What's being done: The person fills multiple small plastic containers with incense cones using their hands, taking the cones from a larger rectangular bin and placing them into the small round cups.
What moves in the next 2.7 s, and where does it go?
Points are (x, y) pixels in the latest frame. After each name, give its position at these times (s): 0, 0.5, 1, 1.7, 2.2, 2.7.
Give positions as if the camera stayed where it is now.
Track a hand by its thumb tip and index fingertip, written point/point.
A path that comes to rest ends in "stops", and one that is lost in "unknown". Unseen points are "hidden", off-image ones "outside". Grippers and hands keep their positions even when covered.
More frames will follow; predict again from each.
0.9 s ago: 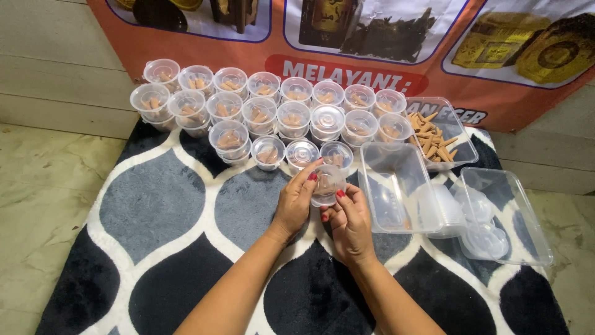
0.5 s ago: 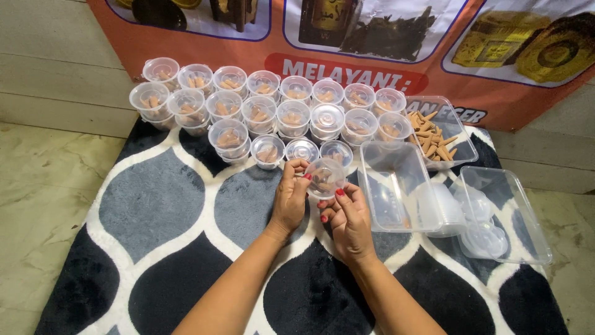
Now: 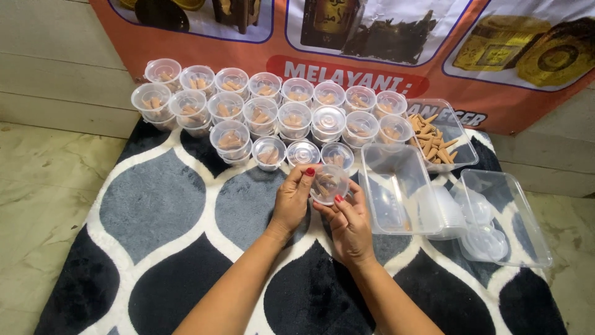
left hand: (313, 170)/(323, 166) (336, 191)/(321, 166) (311, 175)/(325, 167) (331, 192)/(322, 171) (325, 185)/(312, 168) (318, 179)/(323, 173)
right hand: (337, 197)/(341, 181) (350, 191)/(345, 179) (337, 193)/(339, 188) (337, 191)/(343, 180) (344, 191)/(345, 186) (342, 193)/(343, 188)

